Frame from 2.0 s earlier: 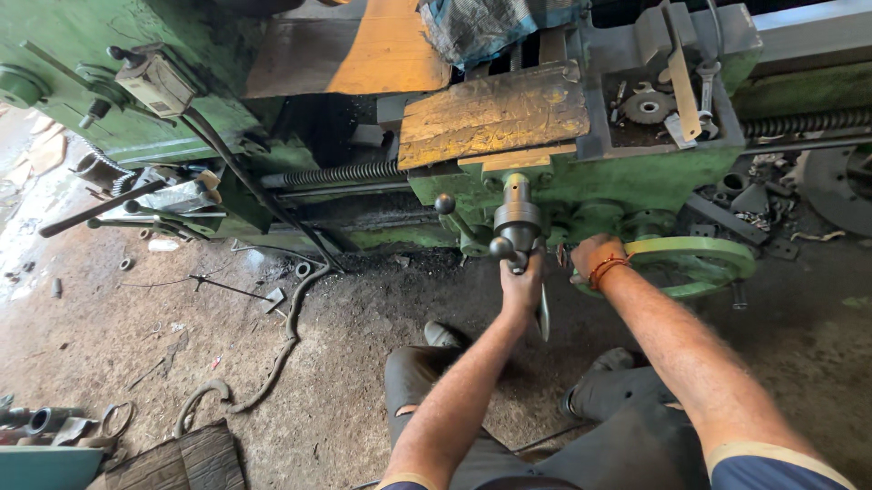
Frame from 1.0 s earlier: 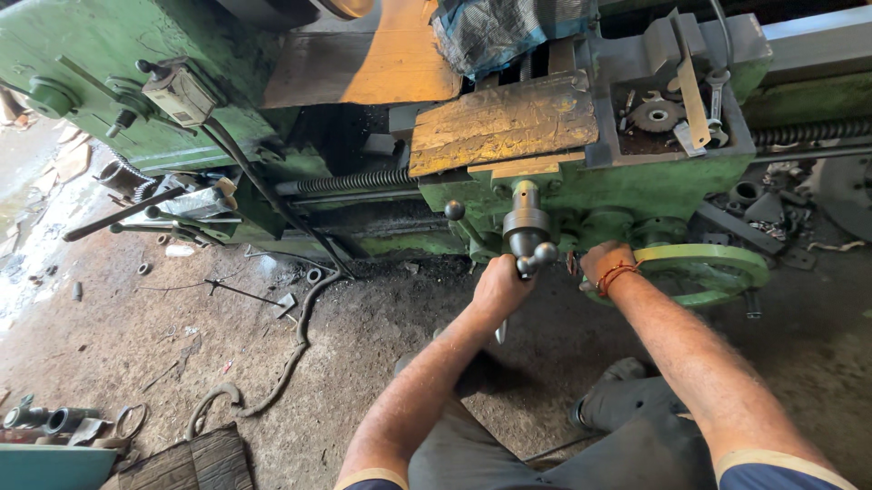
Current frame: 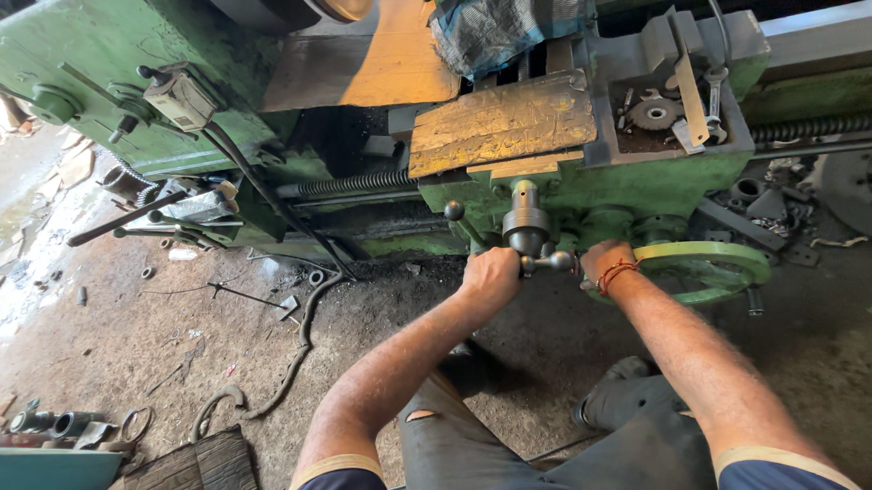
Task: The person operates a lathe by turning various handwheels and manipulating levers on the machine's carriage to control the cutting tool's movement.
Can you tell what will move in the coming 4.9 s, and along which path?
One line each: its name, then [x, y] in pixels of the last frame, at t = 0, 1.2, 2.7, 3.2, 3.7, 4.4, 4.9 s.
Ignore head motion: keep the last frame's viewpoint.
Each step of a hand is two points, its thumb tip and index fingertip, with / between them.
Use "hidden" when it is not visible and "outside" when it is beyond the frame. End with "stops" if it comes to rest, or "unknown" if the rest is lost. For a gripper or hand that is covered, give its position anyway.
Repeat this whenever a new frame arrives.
steel ball crank handle: [526, 264] [524, 263] [464, 266] [464, 266] [464, 266] [547, 236] [540, 249]
left hand: [511, 273]/[507, 274] [471, 241]/[471, 264] [534, 301]/[534, 260] [531, 420]/[543, 391] [539, 308]/[542, 287] [550, 202]/[561, 214] [578, 210]/[573, 228]
right hand: [587, 284]/[595, 268] [590, 282]/[599, 269] [582, 280]/[590, 268] [590, 271]/[593, 261] [597, 252]/[600, 242] [587, 276]/[566, 222] [597, 258]/[602, 256]

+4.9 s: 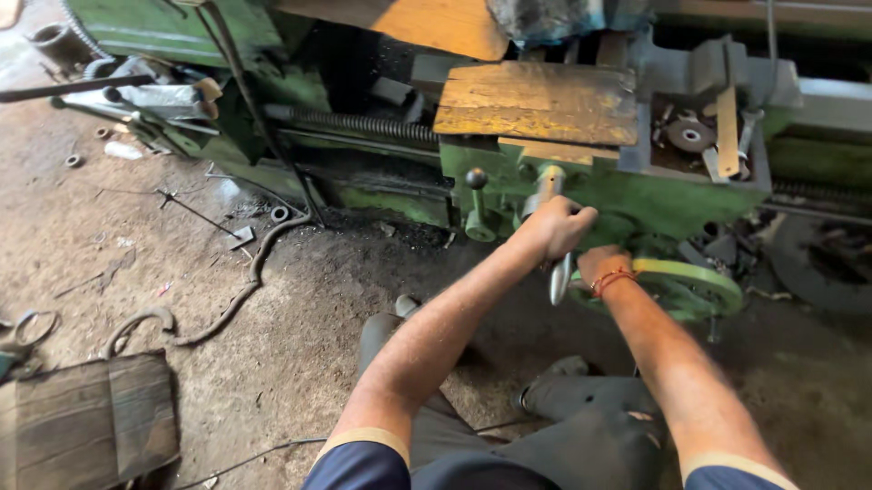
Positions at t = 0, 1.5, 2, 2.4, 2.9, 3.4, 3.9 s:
steel ball crank handle: [552, 245] [555, 254] [528, 233] [530, 238] [541, 239] [547, 249] [550, 259]
left hand: [595, 213]/[583, 230] [621, 229]/[599, 236] [599, 218]/[580, 228] [602, 219]/[581, 232] [618, 236]/[596, 245] [615, 262]/[603, 263] [610, 274]/[601, 275]
right hand: [586, 264]/[590, 263] [555, 241]/[561, 235] [583, 209]/[576, 208] [569, 232]/[574, 223] [577, 237]/[572, 232] [573, 254]/[567, 255] [570, 267]/[567, 276]

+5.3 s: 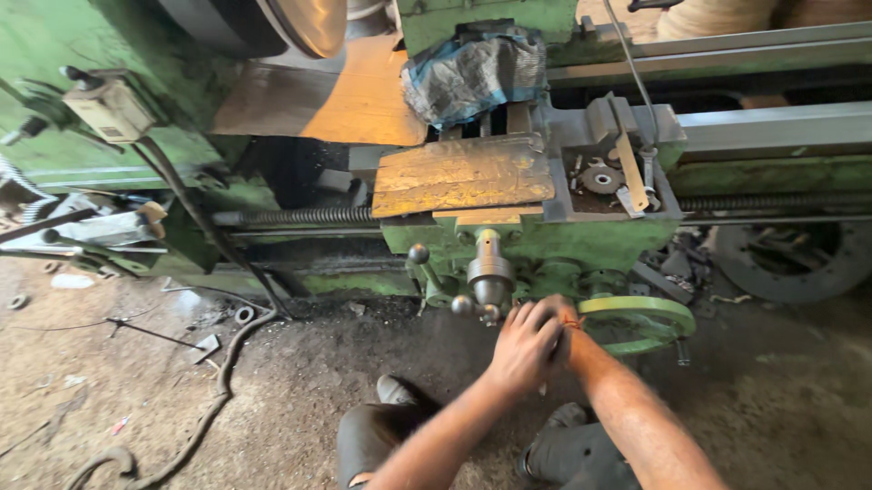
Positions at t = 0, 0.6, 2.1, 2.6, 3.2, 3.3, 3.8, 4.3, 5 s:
left hand: [557, 346]/[548, 336] [455, 285]/[466, 284] [529, 281]/[520, 289] [546, 291]/[534, 296] [549, 296]/[533, 304] [551, 298]/[535, 306] [545, 308]/[540, 311] [545, 314]/[544, 312] [542, 326]/[543, 318]
right hand: [533, 317]/[539, 317] [539, 318]/[546, 320] [547, 343]/[552, 325] [546, 327]/[549, 320] [539, 308]/[541, 306] [537, 307]/[539, 307] [532, 312]/[537, 319] [537, 317]/[544, 314] [533, 308]/[537, 310]

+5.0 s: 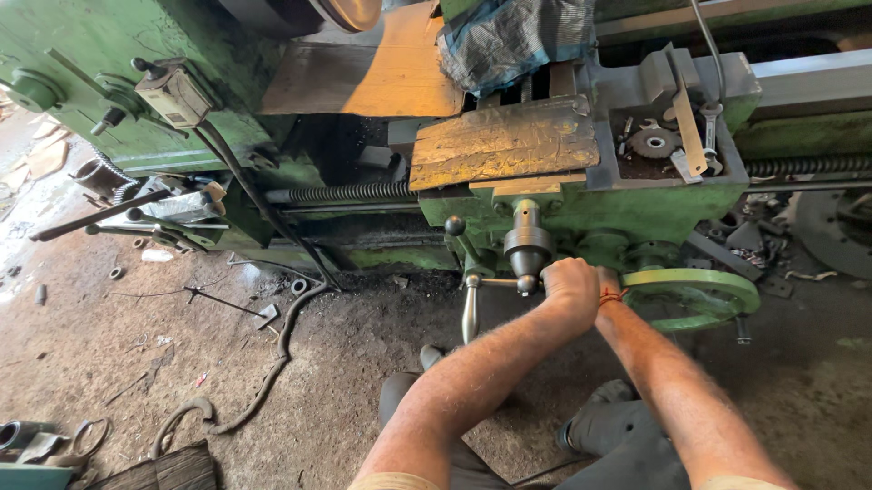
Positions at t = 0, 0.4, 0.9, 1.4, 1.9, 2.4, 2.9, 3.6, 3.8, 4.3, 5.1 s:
left hand: [577, 295]/[577, 287] [571, 298]/[572, 290] [534, 275]/[535, 260] [470, 257]/[475, 285] [489, 247]/[486, 277] [509, 239]/[512, 258] [547, 242]/[544, 267] [580, 251]/[566, 261] [586, 251]/[567, 263] [600, 258]/[581, 270] [603, 286]/[589, 287]
right hand: [570, 279]/[574, 281] [571, 280]/[575, 282] [586, 297]/[590, 291] [578, 289]/[585, 291] [583, 297]/[588, 293] [579, 312]/[585, 294] [569, 282]/[573, 274] [577, 286]/[584, 286] [573, 268]/[576, 263] [577, 250]/[561, 247] [564, 275]/[562, 283]

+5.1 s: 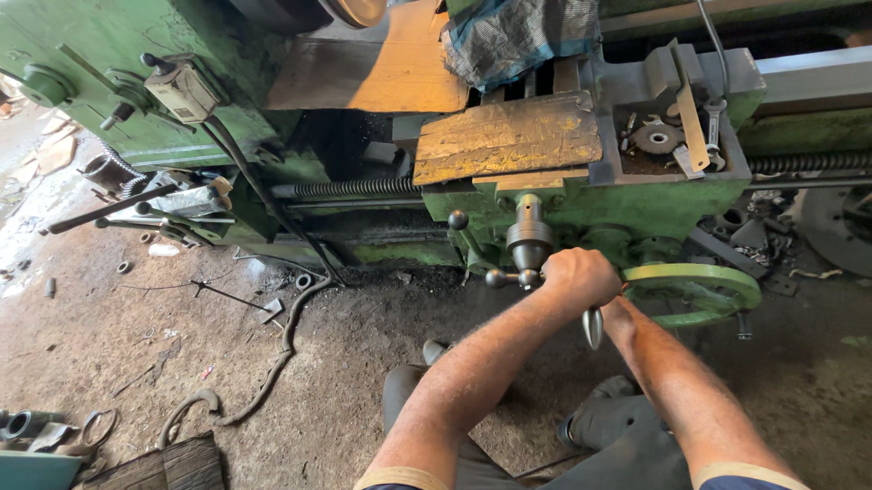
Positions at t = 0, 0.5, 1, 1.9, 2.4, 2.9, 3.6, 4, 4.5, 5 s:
left hand: [607, 280]/[593, 281] [590, 294]/[585, 289] [587, 300]/[585, 287] [505, 233]/[510, 244] [526, 225]/[530, 238] [558, 233]/[547, 243] [575, 245]/[559, 255] [582, 251]/[566, 262] [581, 265]/[573, 269] [578, 267]/[576, 268]
right hand: [568, 270]/[566, 277] [575, 280]/[575, 282] [579, 283]/[582, 283] [576, 284]/[581, 282] [577, 305]/[585, 285] [583, 293]/[585, 284] [570, 268]/[573, 256] [571, 270]/[577, 273] [567, 269]/[575, 269] [574, 291]/[583, 284]

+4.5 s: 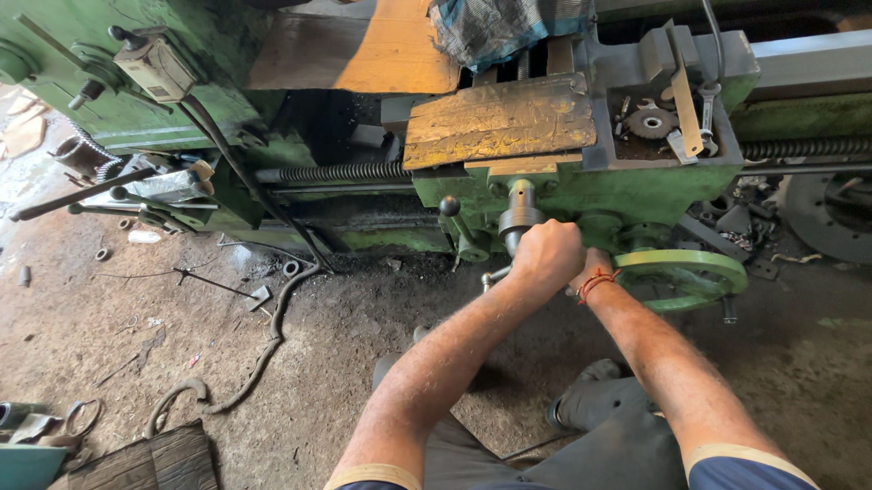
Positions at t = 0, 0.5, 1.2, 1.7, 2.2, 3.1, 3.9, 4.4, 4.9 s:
left hand: [572, 252]/[565, 256] [569, 254]/[567, 255] [571, 259]/[571, 259] [572, 265]/[573, 262] [571, 278]/[573, 266] [572, 278]/[574, 267] [452, 235]/[460, 256] [471, 225]/[469, 255] [508, 214]/[513, 231]
right hand: [557, 257]/[565, 258] [564, 280]/[573, 272] [557, 254]/[558, 257] [558, 260]/[564, 264] [556, 259]/[561, 260] [564, 267]/[568, 263] [565, 283]/[574, 275] [570, 277]/[574, 274] [571, 292]/[576, 276]

